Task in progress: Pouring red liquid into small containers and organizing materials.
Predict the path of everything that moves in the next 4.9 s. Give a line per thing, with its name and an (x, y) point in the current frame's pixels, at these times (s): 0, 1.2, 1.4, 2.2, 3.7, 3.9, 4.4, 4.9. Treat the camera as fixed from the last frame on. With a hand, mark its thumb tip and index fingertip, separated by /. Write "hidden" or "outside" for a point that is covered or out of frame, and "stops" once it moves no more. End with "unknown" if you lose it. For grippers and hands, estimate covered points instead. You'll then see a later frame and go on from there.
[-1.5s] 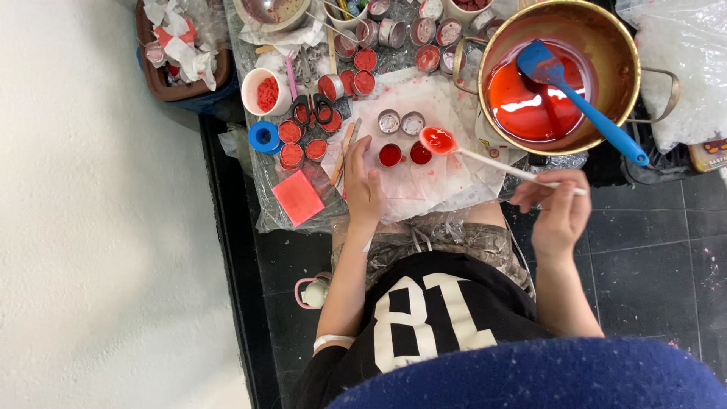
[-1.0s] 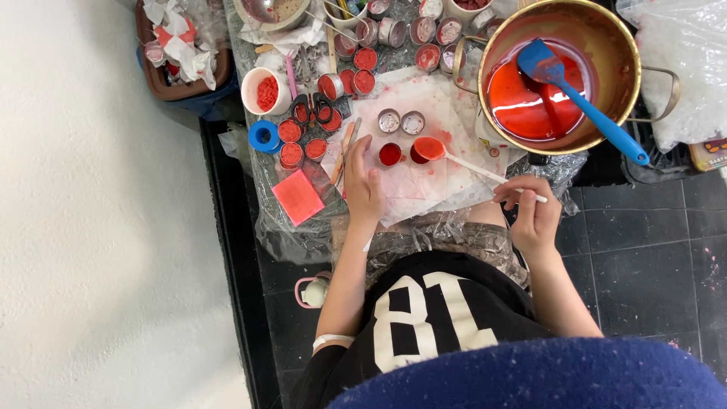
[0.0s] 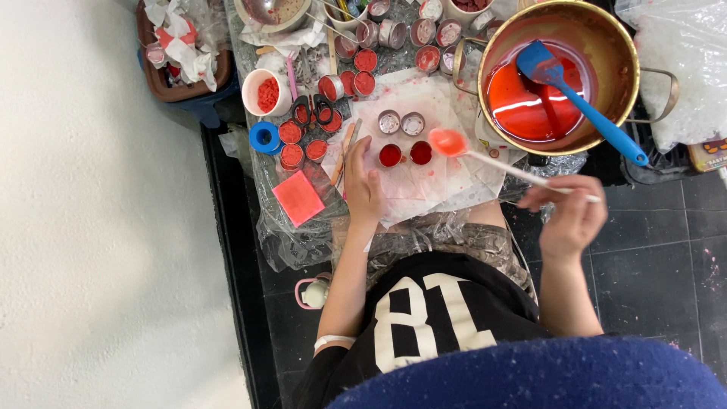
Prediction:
white long-handled plastic spoon: (513, 170) (577, 146) (565, 148) (442, 169) (494, 171) (499, 171) (574, 148) (567, 145)
right hand: (583, 186)/(555, 183) (654, 174)/(617, 175) (653, 174)/(612, 174) (497, 176)/(480, 176) (545, 186)/(525, 183) (554, 193)/(536, 186) (643, 189)/(612, 175) (621, 174)/(597, 172)

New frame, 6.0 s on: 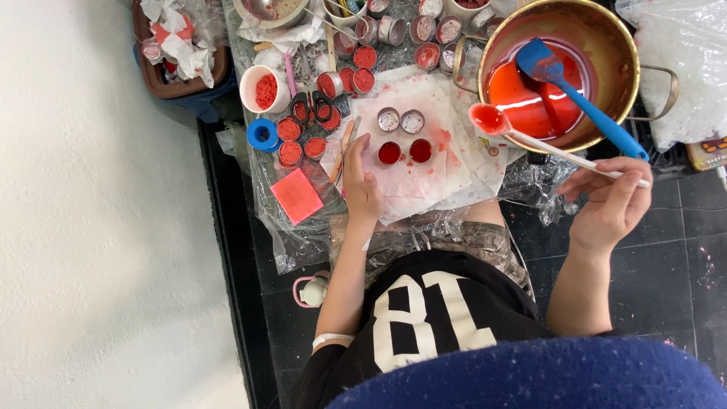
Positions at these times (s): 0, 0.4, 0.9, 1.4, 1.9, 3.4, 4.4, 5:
white long-handled plastic spoon: (557, 152) (504, 163) (486, 168) (478, 170) (504, 163) (573, 142) (505, 154) (449, 164)
right hand: (641, 174)/(603, 176) (575, 175)/(548, 174) (538, 182)/(519, 179) (520, 193)/(506, 187) (572, 173)/(546, 176) (645, 166)/(609, 169) (579, 171)/(550, 170) (497, 177)/(480, 176)

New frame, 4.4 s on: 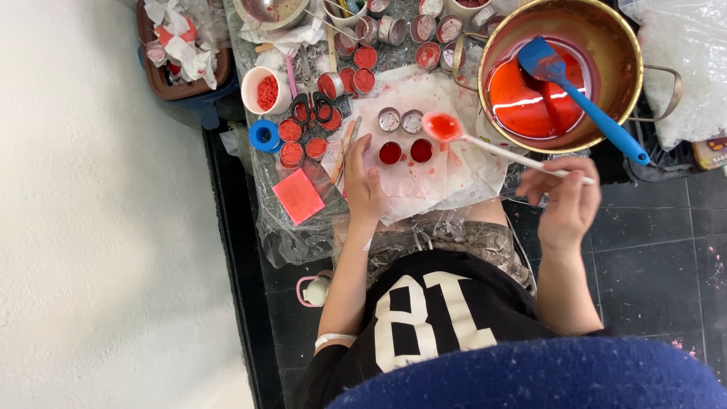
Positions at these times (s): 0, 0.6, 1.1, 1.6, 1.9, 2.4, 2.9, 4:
white long-handled plastic spoon: (507, 153) (450, 163) (440, 168) (488, 164) (577, 146) (559, 134) stops
left hand: (372, 167)/(367, 137) (372, 167)/(368, 138) (371, 168)/(367, 138) (372, 167)/(367, 138) (370, 170)/(366, 140) (371, 170)/(366, 141) (394, 166)/(373, 139) (333, 187)/(328, 182)
right hand: (581, 170)/(552, 169) (498, 176)/(482, 175) (484, 187)/(470, 185) (561, 172)/(533, 175) (657, 182)/(619, 171) (580, 163)/(596, 160) (522, 211)/(518, 213) (399, 136)/(394, 120)

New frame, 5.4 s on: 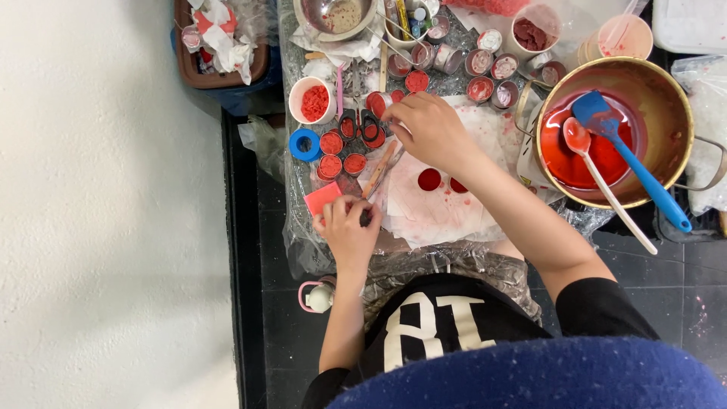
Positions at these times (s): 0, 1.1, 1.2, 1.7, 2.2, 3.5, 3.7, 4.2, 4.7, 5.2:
small silver tin with white inside: (458, 150) (458, 150) (458, 150) (458, 150) (458, 150) (458, 150) (458, 150) (441, 143) (403, 172) (396, 184)
metal tweezers: hidden (374, 195) (375, 192) hidden hidden (454, 165) (495, 167) (496, 180) (487, 170) (482, 170)
left hand: (374, 206)/(368, 210) (365, 201)/(359, 198) (374, 209)/(361, 201) (368, 172)/(357, 167) (381, 149)/(364, 147) (428, 173)/(427, 168) (435, 154)/(438, 144) (425, 150)/(429, 142) (398, 175)/(387, 171) (392, 189)/(382, 184)
right hand: (394, 127)/(390, 120) (393, 182)/(387, 180) (393, 175)/(388, 172) (399, 130)/(383, 118) (391, 117)/(390, 117) (453, 171)/(450, 161) (483, 169)/(486, 160) (488, 183)/(496, 172) (481, 173)/(489, 165) (475, 173)/(483, 166)

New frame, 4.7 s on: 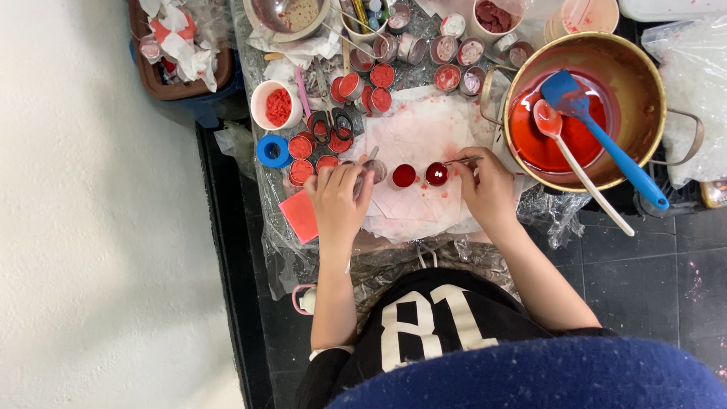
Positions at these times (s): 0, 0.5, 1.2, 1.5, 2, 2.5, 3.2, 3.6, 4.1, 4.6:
small tin of red liquid: (436, 174) (435, 173) (418, 130) (407, 96) (402, 82) stops
small tin of red liquid: (404, 175) (404, 175) (404, 175) (404, 175) (404, 175) (404, 175) (404, 175) (404, 173) (414, 155) (416, 106)
small silver tin with white inside: (375, 170) (370, 183) (371, 193) stops
metal tweezers: (461, 160) (457, 161) (444, 113) (434, 75) (424, 58) (432, 55) (428, 152) (428, 157) (438, 140) (443, 85)
left hand: (371, 174)/(360, 170) (368, 187)/(357, 183) (372, 195)/(361, 194) stops
right hand: (456, 164)/(462, 155) (450, 164)/(458, 156) (436, 117)/(442, 110) (426, 80)/(430, 72) (417, 63)/(424, 57) (427, 62)/(433, 51) (422, 158)/(428, 147) (420, 163)/(425, 156) (429, 144)/(434, 140) (432, 93)/(436, 89)

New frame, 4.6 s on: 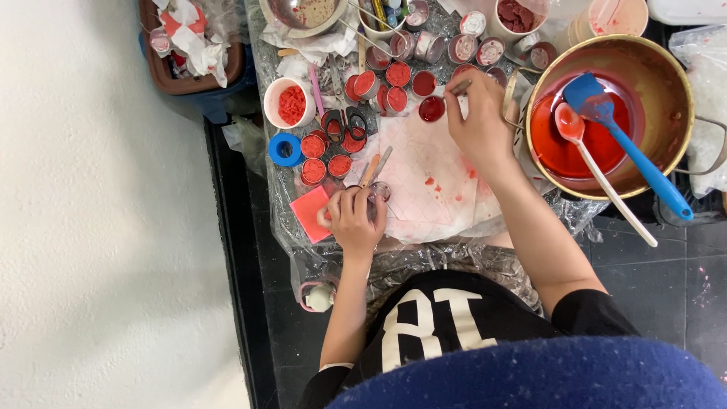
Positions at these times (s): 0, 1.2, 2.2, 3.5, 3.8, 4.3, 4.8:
metal tweezers: (459, 87) (465, 77) (447, 127) (486, 169) (488, 169) (485, 169) (464, 183)
wooden-handled craft knife: (375, 169) (375, 169) (375, 169) (375, 169) (368, 164) (359, 159) (359, 158)
left hand: (377, 195)/(369, 191) (378, 195)/(369, 191) (379, 194)/(369, 190) (379, 193)/(374, 176) (362, 181)/(357, 169) (364, 179)/(361, 171) (366, 180)/(363, 172)
right hand: (447, 95)/(452, 92) (459, 85)/(461, 81) (438, 133)/(444, 124) (467, 192)/(476, 184) (462, 196)/(475, 182) (459, 197)/(474, 183) (445, 204)/(454, 193)

